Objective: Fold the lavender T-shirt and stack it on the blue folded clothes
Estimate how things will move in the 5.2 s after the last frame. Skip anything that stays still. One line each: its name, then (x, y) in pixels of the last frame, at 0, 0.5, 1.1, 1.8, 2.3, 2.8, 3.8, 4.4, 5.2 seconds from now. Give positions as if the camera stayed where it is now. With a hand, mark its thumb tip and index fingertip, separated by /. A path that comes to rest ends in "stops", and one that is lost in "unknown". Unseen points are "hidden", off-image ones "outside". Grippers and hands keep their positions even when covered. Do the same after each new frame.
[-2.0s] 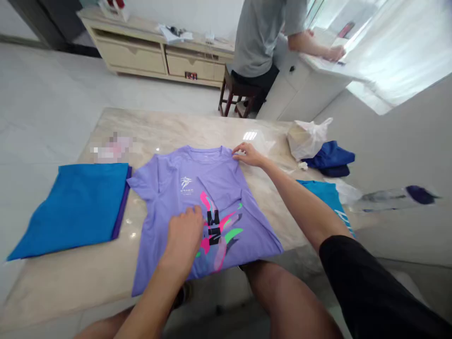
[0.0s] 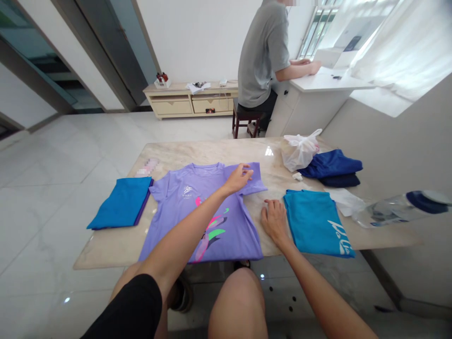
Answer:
left hand: (250, 173)/(249, 169) (194, 211)/(191, 196) (196, 216)/(188, 200) (200, 213)/(191, 199) (200, 216)/(189, 199) (190, 212)/(188, 199) (186, 222)/(186, 210) (168, 203)/(170, 201) (164, 185)/(161, 186)
right hand: (266, 209)/(263, 203) (272, 204)/(266, 198) (262, 189)/(262, 185) (266, 189)/(270, 179) (278, 189)/(279, 185) (268, 174)/(273, 170) (245, 179)/(242, 176) (262, 194)/(261, 197) (261, 200)/(261, 205)

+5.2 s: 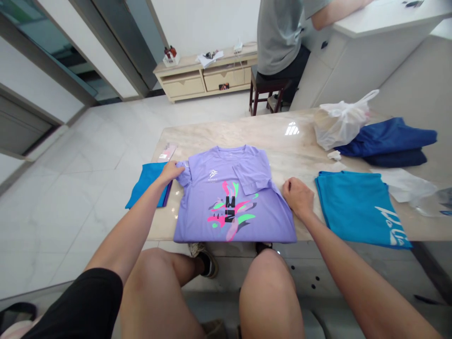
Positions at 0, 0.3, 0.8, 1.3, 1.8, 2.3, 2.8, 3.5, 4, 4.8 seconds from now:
left hand: (184, 168)/(182, 169) (210, 170)/(206, 163) (225, 172)/(226, 166) (207, 164)/(208, 162) (187, 195)/(189, 193) (191, 193)/(190, 188) (189, 198)/(192, 196) (185, 196)/(186, 195) (179, 200)/(185, 199) (216, 182)/(221, 177)
right hand: (287, 183)/(286, 187) (288, 183)/(287, 187) (288, 183)/(287, 187) (289, 183)/(287, 187) (289, 184)/(289, 187) (291, 185)/(291, 189) (232, 167)/(233, 166) (221, 159)/(222, 159) (208, 157)/(209, 157) (248, 195)/(248, 190)

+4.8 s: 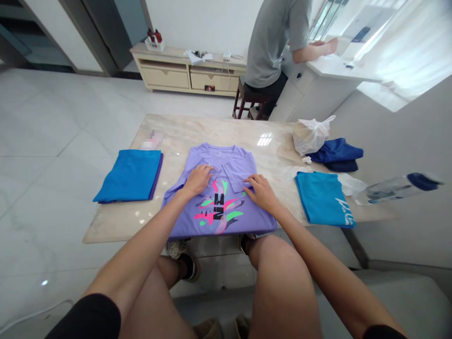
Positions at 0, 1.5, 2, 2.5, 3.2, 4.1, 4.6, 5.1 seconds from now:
lavender printed T-shirt: (220, 188) (217, 194) (218, 196) (220, 164) (222, 195) (222, 197) (224, 197) (223, 201)
left hand: (210, 176)/(214, 171) (199, 152)/(189, 148) (197, 151)/(190, 149) (196, 112)/(189, 113) (173, 214)/(176, 217) (230, 223)/(233, 222) (269, 226)/(268, 209) (267, 229)/(267, 231)
right hand: (243, 188)/(242, 184) (238, 157)/(243, 155) (241, 157)/(246, 153) (248, 114)/(250, 116) (264, 212)/(257, 210) (286, 169)/(283, 171) (285, 188)/(281, 188) (266, 183)/(269, 186)

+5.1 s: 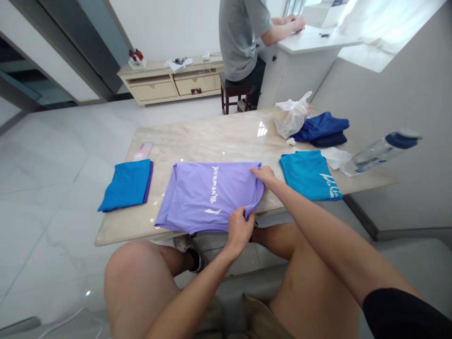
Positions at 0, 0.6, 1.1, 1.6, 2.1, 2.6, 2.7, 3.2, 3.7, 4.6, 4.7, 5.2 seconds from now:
lavender printed T-shirt: (210, 195) (188, 195) (194, 198) (193, 198) (188, 199) (186, 198) (189, 197) (191, 195) (190, 197) (163, 181) (156, 184) (187, 208)
left hand: (252, 213)/(253, 216) (197, 211)/(196, 203) (187, 210)/(182, 207) (186, 210)/(185, 212) (168, 213)/(168, 217) (156, 203)/(158, 202) (166, 200)/(171, 193) (166, 206)/(167, 206) (175, 182)/(176, 193) (135, 171)/(138, 179) (123, 171)/(129, 182) (161, 194)/(159, 194)
right hand: (252, 172)/(256, 174) (212, 159)/(219, 148) (202, 165)/(197, 163) (193, 165)/(193, 165) (182, 166)/(184, 165) (208, 155)/(205, 156) (210, 167)/(207, 167) (196, 232)/(196, 233) (204, 189)/(209, 195) (193, 171)/(202, 174) (189, 168)/(202, 172) (213, 190)/(215, 193)

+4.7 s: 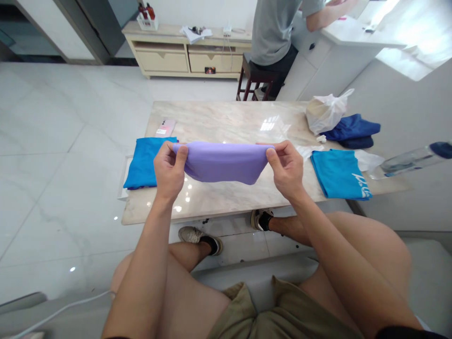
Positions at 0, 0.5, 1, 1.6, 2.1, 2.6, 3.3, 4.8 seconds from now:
lavender printed T-shirt: (224, 161) (221, 192) (224, 186) (221, 192) (198, 201) (146, 154) (147, 161) (151, 160)
left hand: (185, 143)/(181, 156) (194, 175)/(192, 175) (199, 179)/(200, 175) (214, 183)/(210, 188) (182, 189)/(184, 182) (133, 153)/(122, 145) (169, 153)/(167, 141) (244, 269)/(221, 243)
right hand: (268, 147)/(269, 155) (249, 177)/(251, 180) (246, 190)/(248, 193) (231, 184)/(234, 191) unknown

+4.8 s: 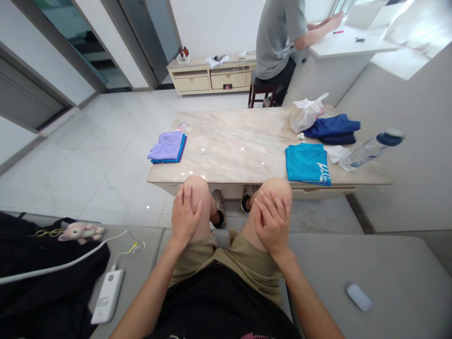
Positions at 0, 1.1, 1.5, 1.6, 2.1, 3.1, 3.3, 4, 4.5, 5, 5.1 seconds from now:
left hand: (199, 201)/(188, 186) (164, 204)/(152, 195) (189, 201)/(177, 188) (189, 202)/(177, 188) (189, 204)/(177, 189) (199, 193)/(203, 173) (204, 190)/(209, 177) (210, 190)/(211, 178) (208, 189)/(209, 178) (203, 188)/(205, 177) (204, 188)/(205, 177)
right hand: (260, 212)/(252, 201) (287, 218)/(287, 204) (279, 217)/(277, 203) (284, 219)/(281, 206) (288, 219)/(284, 212) (223, 203)/(210, 195) (223, 206)/(212, 195) (239, 215)/(229, 205) (235, 214)/(224, 206) stops

